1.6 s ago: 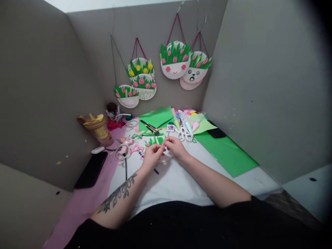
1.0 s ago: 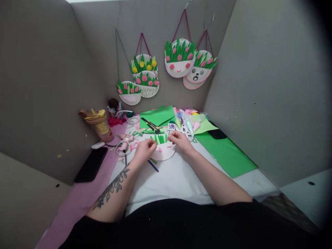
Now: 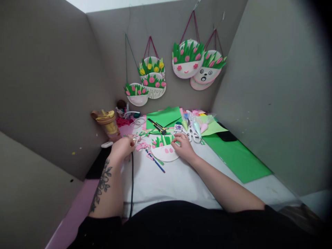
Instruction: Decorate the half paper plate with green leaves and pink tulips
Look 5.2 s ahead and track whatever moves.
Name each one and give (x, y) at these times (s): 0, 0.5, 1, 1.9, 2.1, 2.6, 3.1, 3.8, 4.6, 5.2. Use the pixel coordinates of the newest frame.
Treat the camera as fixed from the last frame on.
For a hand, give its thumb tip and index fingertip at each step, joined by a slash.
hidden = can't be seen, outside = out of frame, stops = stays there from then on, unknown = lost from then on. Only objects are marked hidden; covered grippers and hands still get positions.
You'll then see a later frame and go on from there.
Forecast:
thin white tape roll: (134, 140) (164, 140) (167, 143) (168, 144) (168, 142) (167, 142) (165, 140) (165, 147) stops
left hand: (135, 146)/(133, 148) (163, 150)/(163, 151) (159, 140)/(161, 143) (163, 145)/(163, 150) (161, 142)/(162, 147) (162, 143)/(164, 142) (160, 142)/(161, 138) (167, 148)/(170, 146) (168, 146)/(169, 150) (167, 148)/(168, 150)
right hand: (173, 143)/(172, 144) (171, 143)/(172, 136) (174, 141)/(174, 138) (174, 143)/(172, 141) (174, 142)/(172, 140) (175, 143)/(171, 142) (170, 144)/(173, 141) (173, 142)/(172, 141) (172, 144)/(171, 142) (171, 146)/(169, 148)

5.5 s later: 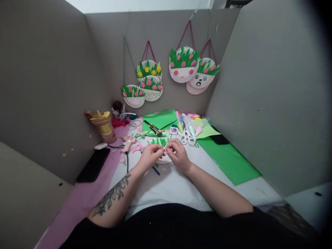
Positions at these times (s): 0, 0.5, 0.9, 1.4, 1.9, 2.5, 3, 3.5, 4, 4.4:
thin white tape roll: (160, 151) (128, 136) (124, 143) (119, 153) stops
pink paper tulip: (163, 153) (163, 153) (163, 153) (163, 153) (163, 153) (163, 153) (163, 153) (161, 150) (163, 148) (163, 146)
left hand: (164, 150)/(164, 152) (136, 138)/(135, 140) (133, 145)/(125, 148) (144, 146)/(141, 148) (154, 148)/(151, 153) (156, 150)/(153, 155) (157, 150)/(155, 154) (162, 149)/(160, 155) (167, 147)/(163, 152) (165, 146)/(162, 149)
right hand: (168, 148)/(167, 151) (181, 138)/(180, 139) (176, 150)/(172, 144) (172, 150)/(170, 145) (173, 150)/(170, 146) (174, 151)/(171, 146) (173, 151)/(169, 147) (171, 145)/(169, 141) (168, 147)/(167, 145) (168, 148)/(166, 145)

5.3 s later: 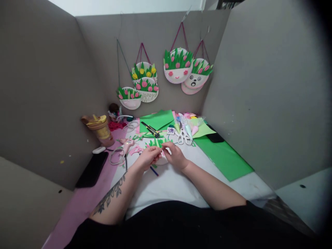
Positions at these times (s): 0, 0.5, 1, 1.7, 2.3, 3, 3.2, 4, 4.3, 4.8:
right hand: (166, 150)/(162, 146) (164, 148)/(167, 143) (165, 148)/(166, 149) (163, 149)/(164, 151) (164, 149)/(164, 151) (166, 147)/(164, 147) (163, 150)/(164, 152) (165, 150)/(164, 150) (164, 151)/(162, 151) (173, 143)/(170, 145)

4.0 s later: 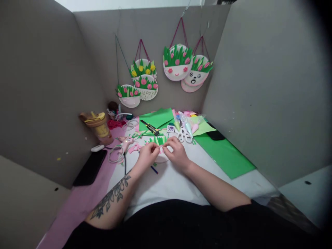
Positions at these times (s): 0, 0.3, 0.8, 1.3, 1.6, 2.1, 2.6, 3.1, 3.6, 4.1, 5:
left hand: (159, 148)/(159, 151) (159, 150)/(161, 152) (159, 148)/(160, 151) (164, 149)/(161, 152) (164, 149)/(163, 152) (163, 148)/(161, 152) (164, 149)/(163, 152) (156, 155)/(163, 155) (158, 155)/(163, 155) (159, 156)/(163, 157) (158, 156)/(162, 158)
right hand: (165, 147)/(163, 147) (163, 148)/(161, 149) (172, 140)/(170, 142) (166, 145)/(165, 145) (167, 146)/(168, 148) (165, 145)/(165, 145) (164, 146)/(166, 148) (167, 149)/(166, 150) stops

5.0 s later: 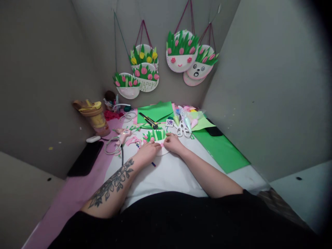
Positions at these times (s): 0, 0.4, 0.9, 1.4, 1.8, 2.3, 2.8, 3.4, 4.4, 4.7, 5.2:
left hand: (156, 150)/(160, 151) (156, 150)/(160, 151) (157, 150)/(160, 151) (157, 150)/(160, 151) (157, 150)/(161, 151) (157, 151)/(162, 150) (160, 150)/(162, 149) (160, 151)/(161, 151) (158, 150)/(162, 148) (158, 150)/(162, 150) (161, 144)/(159, 147)

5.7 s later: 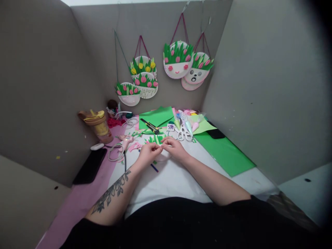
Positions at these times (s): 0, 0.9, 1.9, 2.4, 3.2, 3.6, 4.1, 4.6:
half paper plate with green leaves: (160, 149) (159, 151) (167, 135) (163, 154) stops
pink paper tulip: (161, 146) (151, 139) (124, 132) (150, 137) (161, 145) stops
left hand: (163, 148)/(160, 153) (152, 140)/(151, 145) (125, 132)/(126, 134) (149, 138)/(149, 142) (162, 145)/(160, 151) (160, 145)/(159, 151) (161, 145)/(160, 150) (161, 148)/(162, 150)
right hand: (163, 143)/(164, 147) (162, 149)/(159, 143) (172, 141)/(169, 142) (166, 141)/(164, 142) (168, 137)/(169, 141) (162, 145)/(163, 146) stops

